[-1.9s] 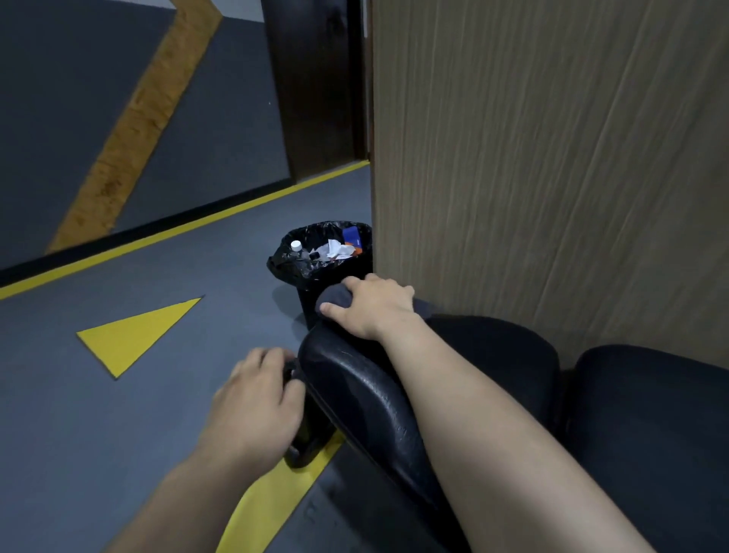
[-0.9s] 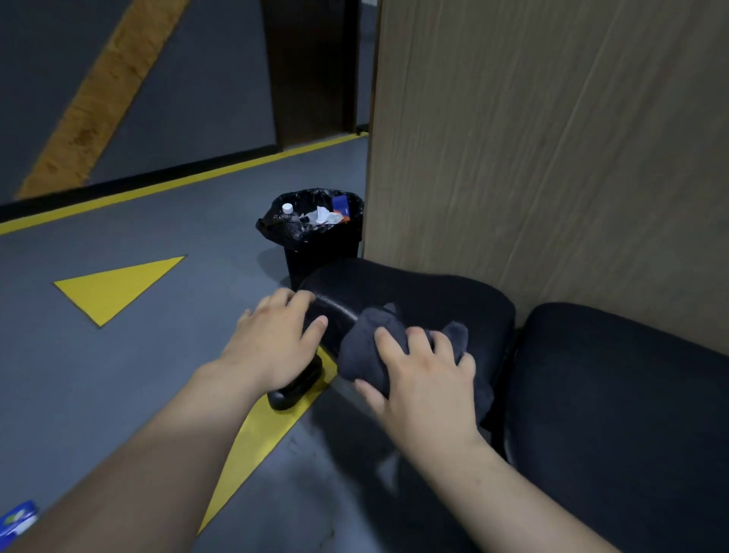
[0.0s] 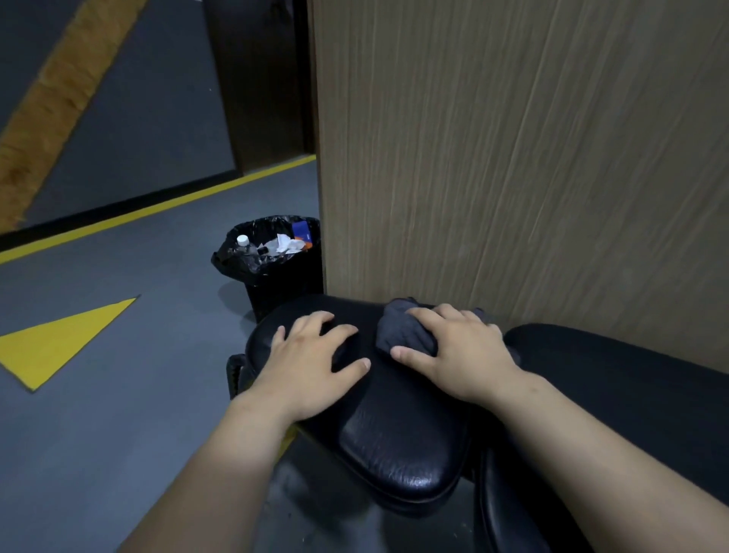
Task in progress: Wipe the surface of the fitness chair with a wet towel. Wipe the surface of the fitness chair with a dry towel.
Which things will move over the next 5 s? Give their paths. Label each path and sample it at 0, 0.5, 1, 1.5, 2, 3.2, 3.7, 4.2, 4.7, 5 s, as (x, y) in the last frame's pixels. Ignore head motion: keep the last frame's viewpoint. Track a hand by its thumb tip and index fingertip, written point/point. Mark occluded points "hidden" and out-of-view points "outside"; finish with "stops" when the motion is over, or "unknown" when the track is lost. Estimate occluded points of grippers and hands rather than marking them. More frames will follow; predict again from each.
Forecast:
dark gray towel: (412, 327) (366, 329) (363, 340) (390, 362) (396, 364) stops
left hand: (366, 354)/(356, 321) (358, 340)/(357, 311) (329, 341)/(340, 313) (413, 347)/(406, 309) outside unknown
right hand: (392, 345)/(408, 305) (363, 346)/(389, 278) (358, 370)/(391, 333) (458, 432)/(484, 353) outside unknown

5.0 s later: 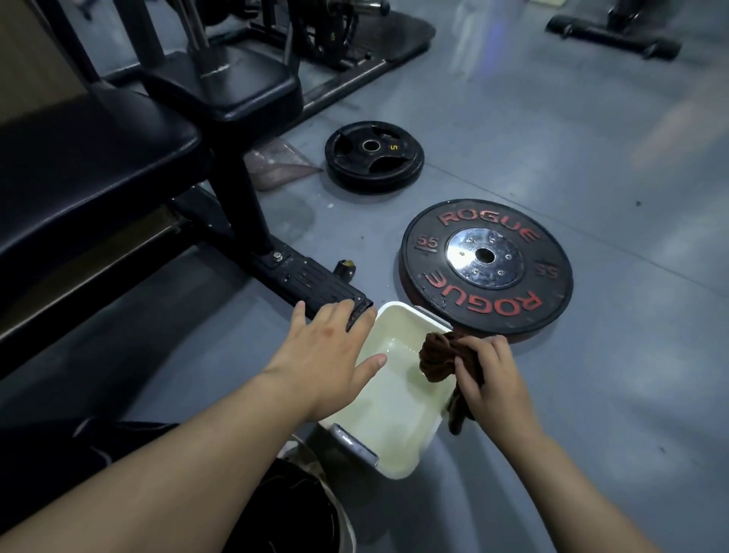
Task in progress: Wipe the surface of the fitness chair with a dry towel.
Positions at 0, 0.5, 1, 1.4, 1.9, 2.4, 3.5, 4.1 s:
brown towel: (450, 365) (401, 306) outside outside outside outside outside outside
left hand: (383, 350)/(371, 299) (312, 298)/(291, 235) outside outside outside outside outside outside
right hand: (457, 361)/(459, 342) (407, 277)/(405, 243) outside outside outside outside outside outside

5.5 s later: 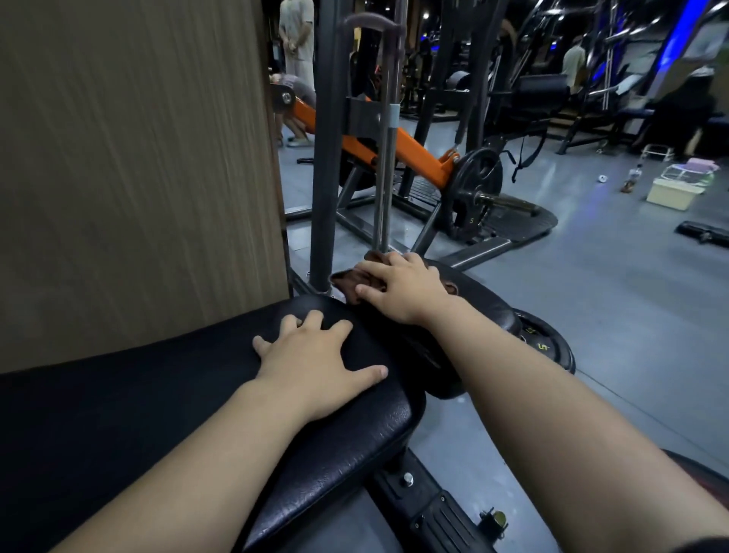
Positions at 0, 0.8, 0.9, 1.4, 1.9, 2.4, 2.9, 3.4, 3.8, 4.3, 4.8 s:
brown towel: (367, 282) (402, 271) (398, 259) (472, 292) (448, 349) (425, 357) (400, 319) (392, 319) (374, 300) (361, 291) (408, 284)
right hand: (359, 283)/(359, 261) (404, 274)/(404, 256) (401, 262)/(401, 248) (474, 301)/(471, 279) (443, 357)/(442, 331) (450, 366)/(406, 305) (392, 316)/(385, 274) (413, 359)/(383, 297) (375, 329)/(367, 291) (343, 288)/(350, 268) (406, 258)/(418, 249)

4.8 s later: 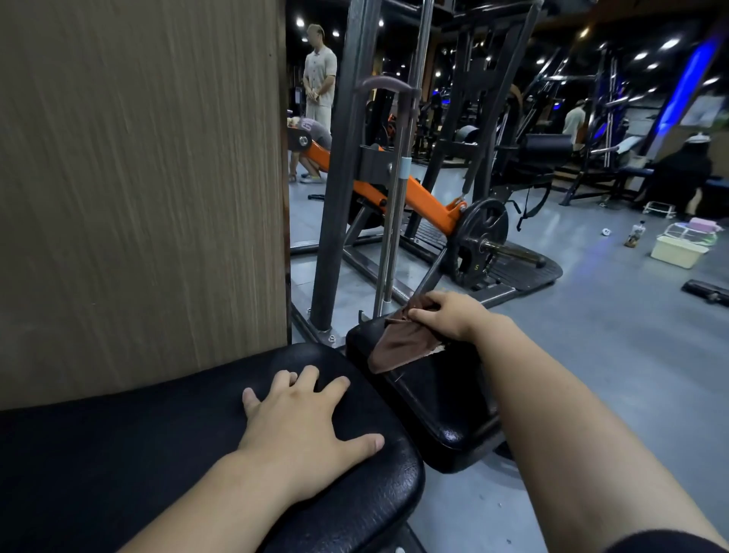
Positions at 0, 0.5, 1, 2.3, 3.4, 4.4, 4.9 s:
brown towel: (410, 336) (478, 392) (427, 391) (320, 331) (264, 447) outside (161, 383)
left hand: (385, 432)/(349, 368) (387, 433)/(349, 373) (368, 433)/(338, 378) (316, 456)/(274, 394) outside/(80, 484) outside outside
right hand: (409, 310)/(422, 300) (492, 380)/(498, 360) (413, 424)/(412, 379) (305, 334)/(318, 334) (263, 474)/(246, 430) outside/(106, 548) (142, 409)/(158, 365)

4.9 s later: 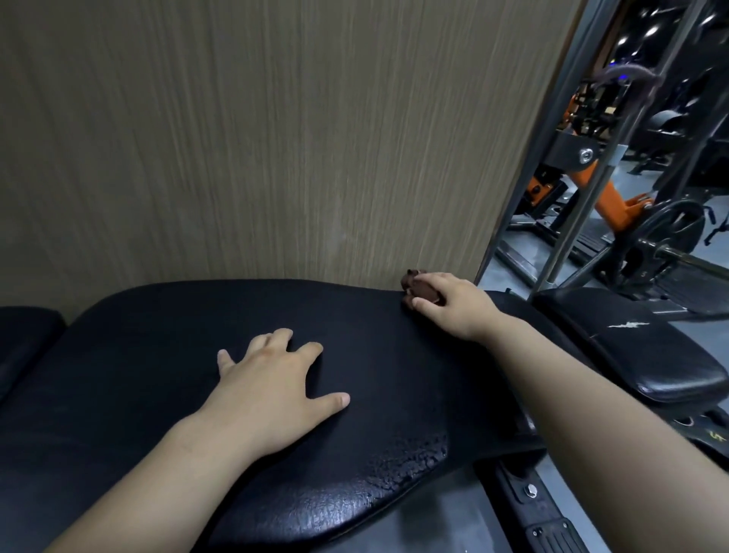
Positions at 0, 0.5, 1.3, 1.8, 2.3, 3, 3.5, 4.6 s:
brown towel: (421, 290) (366, 384) (336, 291) (248, 459) (265, 303) (156, 458) (156, 359) outside
left hand: (351, 392)/(323, 339) (327, 397)/(302, 346) (207, 417)/(190, 358) (198, 419)/(186, 362) (143, 419)/(135, 363) (131, 431)/(125, 374) (60, 457)/(64, 380) outside
right hand: (414, 302)/(416, 279) (371, 423)/(356, 378) (326, 305)/(328, 280) (248, 514)/(240, 446) (256, 326)/(259, 291) (164, 485)/(153, 438) (147, 386)/(175, 317) outside/(2, 434)

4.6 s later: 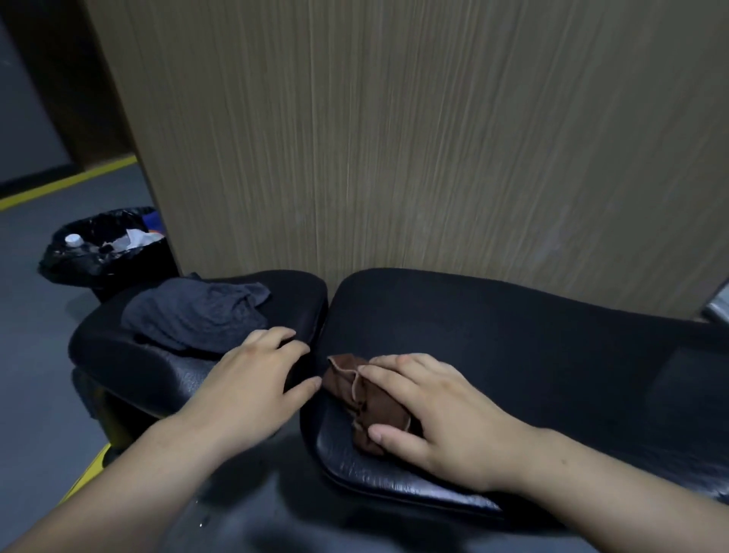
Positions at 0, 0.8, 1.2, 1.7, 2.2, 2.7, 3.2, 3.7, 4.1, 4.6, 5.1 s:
brown towel: (367, 401) (362, 342) (341, 417) (328, 289) (343, 271) (431, 268) (520, 281) (640, 310) outside outside outside
left hand: (324, 375)/(312, 340) (291, 355)/(297, 343) (292, 375)/(295, 337) (303, 349)/(292, 315) (346, 330)/(334, 310) (419, 337)/(406, 318) (534, 367)/(493, 328) (592, 376)/(520, 332) (593, 377)/(521, 334) (682, 411)/(614, 359) (677, 416)/(611, 364)
right hand: (372, 427)/(360, 361) (370, 360)/(360, 321) (342, 447)/(334, 373) (322, 300)/(333, 268) (346, 263)/(344, 259) (446, 268)/(439, 266) (534, 283)/(528, 279) (656, 313)/(657, 314) outside outside outside

